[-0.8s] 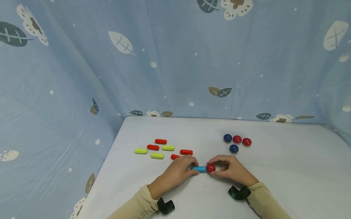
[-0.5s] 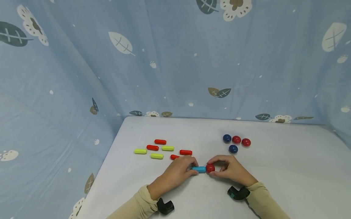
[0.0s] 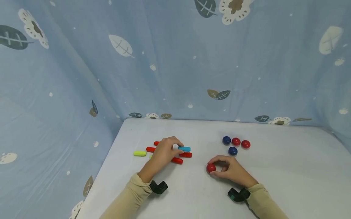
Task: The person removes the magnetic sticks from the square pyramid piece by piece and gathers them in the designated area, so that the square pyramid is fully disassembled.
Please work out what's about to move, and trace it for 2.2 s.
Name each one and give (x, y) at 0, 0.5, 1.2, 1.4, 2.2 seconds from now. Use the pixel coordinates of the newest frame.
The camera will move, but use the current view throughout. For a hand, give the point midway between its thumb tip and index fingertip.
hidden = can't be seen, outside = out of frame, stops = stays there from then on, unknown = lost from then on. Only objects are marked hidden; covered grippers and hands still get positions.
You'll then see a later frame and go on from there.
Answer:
red magnetic ball: (211, 168) (211, 168) (211, 169) (212, 167) (246, 152)
left hand: (183, 151) (179, 149) (189, 161) (198, 185) (200, 193)
right hand: (209, 170) (209, 170) (209, 170) (211, 168) (248, 154)

